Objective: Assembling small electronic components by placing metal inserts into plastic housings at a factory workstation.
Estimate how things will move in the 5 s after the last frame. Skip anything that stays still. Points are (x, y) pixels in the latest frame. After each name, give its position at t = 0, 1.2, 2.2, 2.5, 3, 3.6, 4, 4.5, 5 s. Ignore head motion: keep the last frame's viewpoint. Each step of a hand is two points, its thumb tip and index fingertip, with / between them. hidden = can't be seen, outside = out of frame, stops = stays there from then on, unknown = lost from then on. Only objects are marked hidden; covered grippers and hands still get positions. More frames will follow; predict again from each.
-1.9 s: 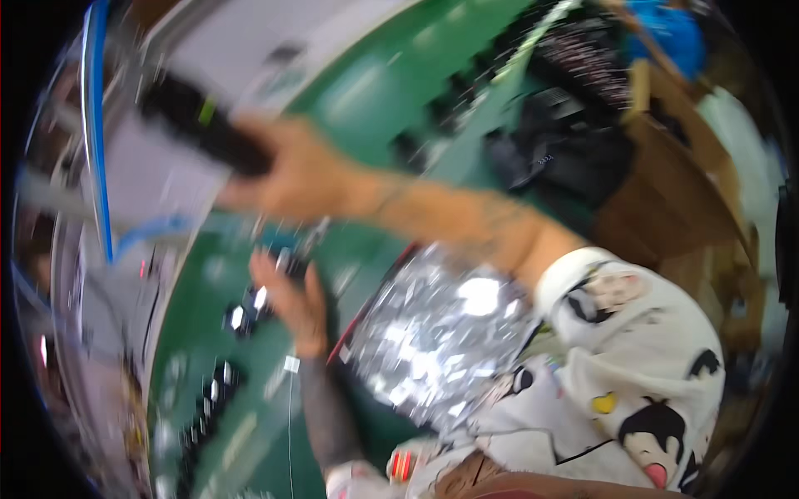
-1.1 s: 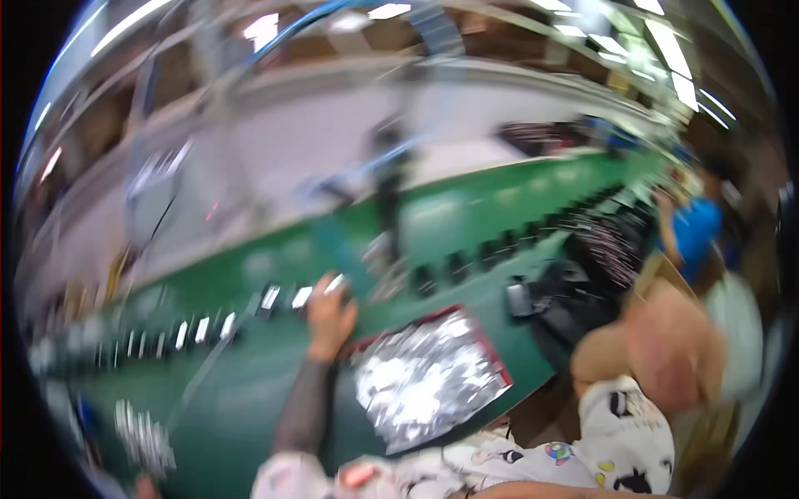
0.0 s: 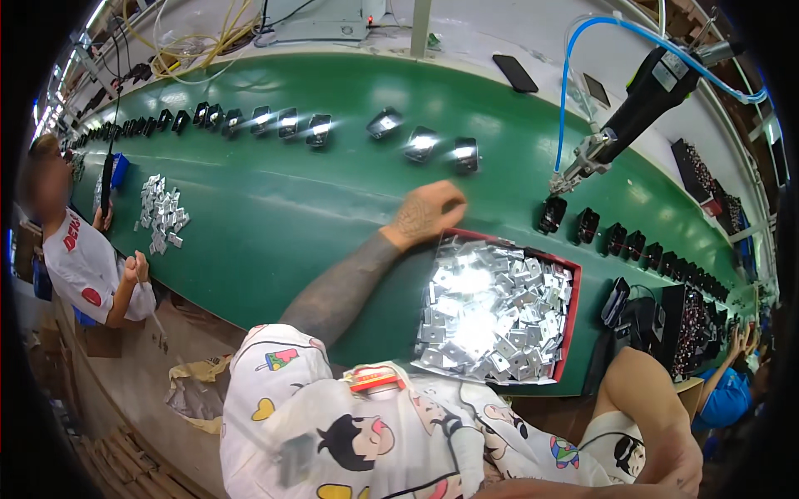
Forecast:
black pneumatic screwdriver: (643, 106) (620, 125) hidden hidden hidden hidden hidden hidden hidden
black plastic housing: (552, 215) (484, 202) (483, 205) (486, 205) (487, 201) (491, 194) (492, 193) stops
left hand: (457, 202)/(459, 195) (507, 221)/(513, 183) (506, 217)/(509, 190) (508, 217)/(511, 188) (505, 216)/(511, 184) (505, 208)/(511, 172) (503, 207)/(506, 170) stops
right hand: outside (579, 95)/(590, 72) unknown

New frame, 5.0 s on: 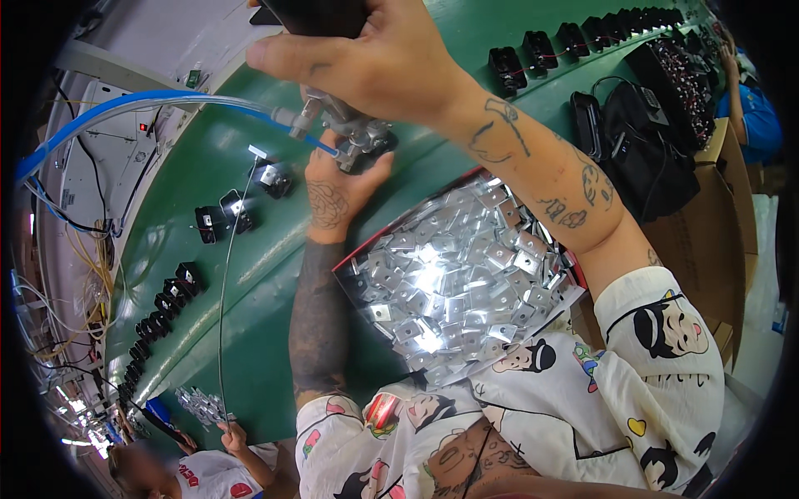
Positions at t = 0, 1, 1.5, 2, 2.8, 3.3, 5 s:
black plastic housing: (367, 150) (364, 143) (364, 143) (357, 145) (351, 148) (349, 148) (335, 148)
silver metal insert: (257, 151) (298, 168) (325, 136) (309, 127) hidden hidden (337, 149)
left hand: (383, 160)/(349, 130) (318, 160)/(294, 139) (332, 138)/(327, 130) (309, 135)/(310, 128) (341, 156)/(341, 145) (338, 160)/(340, 148) (328, 162)/(325, 157)

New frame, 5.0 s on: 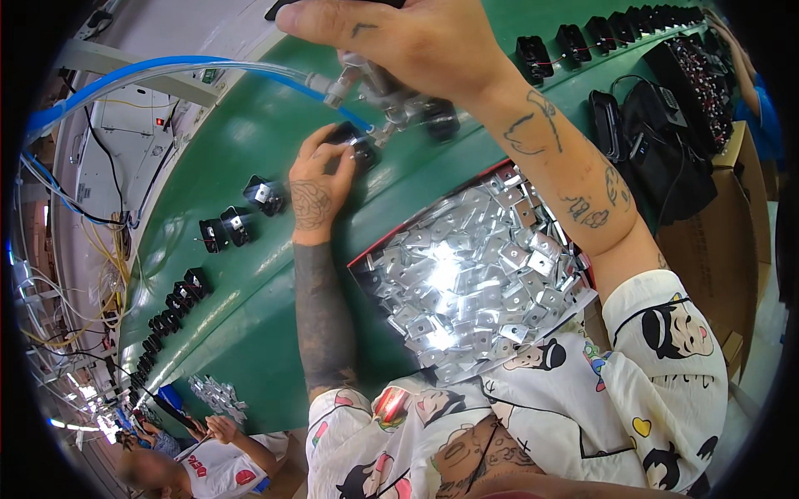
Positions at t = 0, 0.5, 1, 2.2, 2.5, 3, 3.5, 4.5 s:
black pneumatic screwdriver: (368, 5) (361, 3) outside (318, 41) (322, 39) (321, 38) (312, 40) (333, 24)
black plastic housing: (353, 146) (344, 152) hidden (308, 155) stops
black plastic housing: (439, 120) (439, 120) (439, 120) (399, 152) (400, 151) (401, 154) (395, 154) (387, 144)
silver metal insert: (356, 146) (342, 148) hidden (306, 153) stops
left hand: (347, 158)/(344, 152) (340, 152)/(332, 139) (340, 140)/(329, 114) (416, 165)/(393, 131) (415, 163)/(394, 131) (417, 164)/(396, 136) (416, 161)/(393, 133) (407, 149)/(376, 116)
right hand: (289, 25)/outside (287, 23)/outside (295, 4)/outside (275, 82)/(265, 30) (275, 78)/(264, 25) (272, 82)/(259, 29) (279, 85)/(273, 39) (297, 68)/(294, 27)

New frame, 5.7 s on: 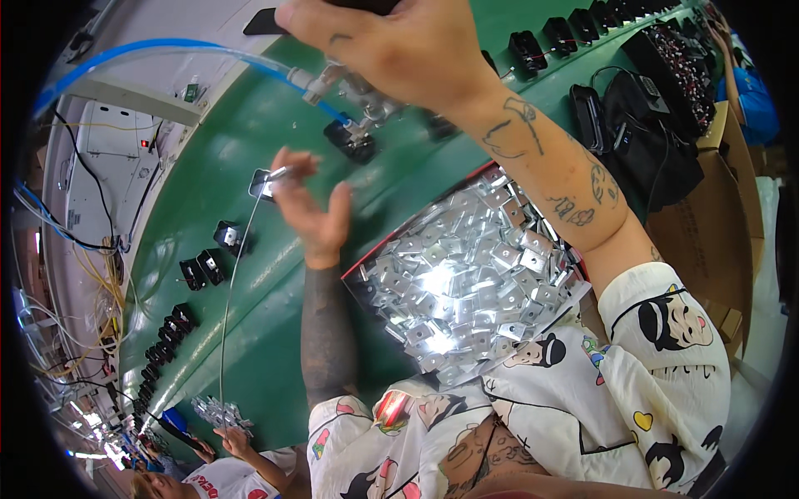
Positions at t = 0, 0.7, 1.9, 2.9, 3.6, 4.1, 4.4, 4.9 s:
black pneumatic screwdriver: (362, 7) (349, 95) (354, 92) (327, 16) (335, 10) hidden hidden hidden
black plastic housing: (351, 141) (351, 141) (336, 151) (330, 157) (316, 154) (311, 164) stops
black plastic housing: (439, 125) (439, 125) (439, 125) (439, 125) (439, 125) (400, 136) stops
silver metal insert: (280, 173) (307, 167) (308, 148) hidden (310, 154) (303, 161) stops
left hand: (345, 179)/(302, 146) (317, 167)/(329, 171) (311, 157)/(305, 148) (322, 157)/(316, 154) (325, 149)/(302, 135) (414, 155)/(386, 116) (415, 156)/(377, 114) (415, 154)/(380, 119)
right hand: (262, 69)/(253, 14) (271, 68)/(258, 16) (273, 63)/(260, 5) (273, 52)/outside (273, 45)/outside unknown

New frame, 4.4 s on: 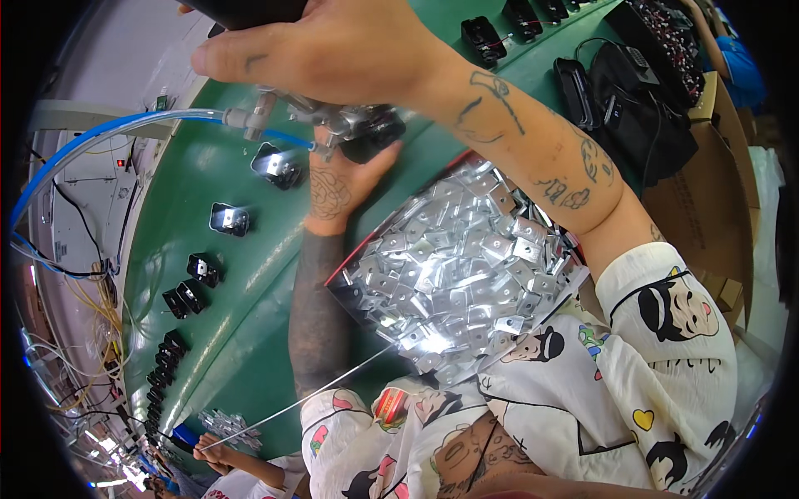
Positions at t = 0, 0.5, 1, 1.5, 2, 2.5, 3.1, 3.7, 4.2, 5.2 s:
black pneumatic screwdriver: hidden hidden hidden (267, 8) (273, 9) (314, 78) outside outside outside outside
black plastic housing: (372, 135) (370, 135) (366, 135) (355, 130) (356, 130) (352, 130) (337, 136) (337, 136) (337, 136) (324, 142)
silver metal insert: hidden hidden (319, 177) (319, 177) (319, 177) (319, 177) (315, 152) (297, 140) (290, 125) hidden
left hand: (394, 146)/(350, 106) (394, 145)/(354, 111) (388, 148)/(350, 114) (382, 138)/(348, 111) (377, 135)/(340, 112) (377, 140)/(333, 101) (332, 160)/(320, 143) (299, 146)/(307, 142) (303, 143)/(295, 124) (317, 139)/(306, 136)

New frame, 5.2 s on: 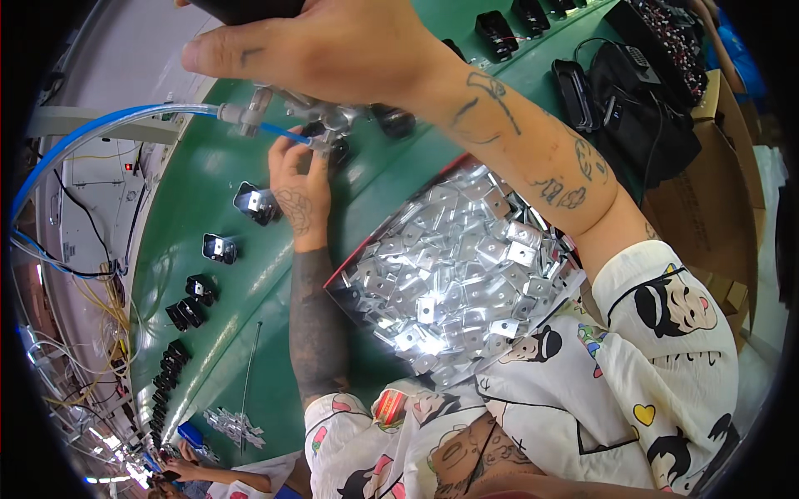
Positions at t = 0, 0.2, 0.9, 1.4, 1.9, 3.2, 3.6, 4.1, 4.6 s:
black pneumatic screwdriver: (256, 11) (253, 12) outside (250, 7) (262, 34) (263, 25) (270, 31) (303, 97) (345, 64)
black plastic housing: (325, 146) (325, 146) (303, 147) (286, 157) (286, 157) (286, 157) (286, 157) (286, 157) hidden
black plastic housing: (393, 119) (393, 119) (393, 119) (376, 125) (371, 140) (363, 138) stops
silver metal insert: hidden hidden (298, 147) (284, 155) (284, 155) (284, 155) (284, 155) (284, 155) hidden
left hand: (319, 143)/(308, 139) (321, 147)/(311, 147) (323, 145)/(303, 126) (398, 144)/(366, 107) (400, 149)/(355, 117) (386, 146)/(344, 109) (383, 143)/(334, 105) (383, 145)/(338, 111) (346, 160)/(323, 133)
right hand: (211, 51)/outside (211, 48)/outside (209, 44)/outside (219, 61)/(218, 27) (209, 93)/(182, 37) (221, 91)/(197, 40) (208, 98)/(190, 51) (211, 91)/(195, 56) (256, 35)/(222, 18)

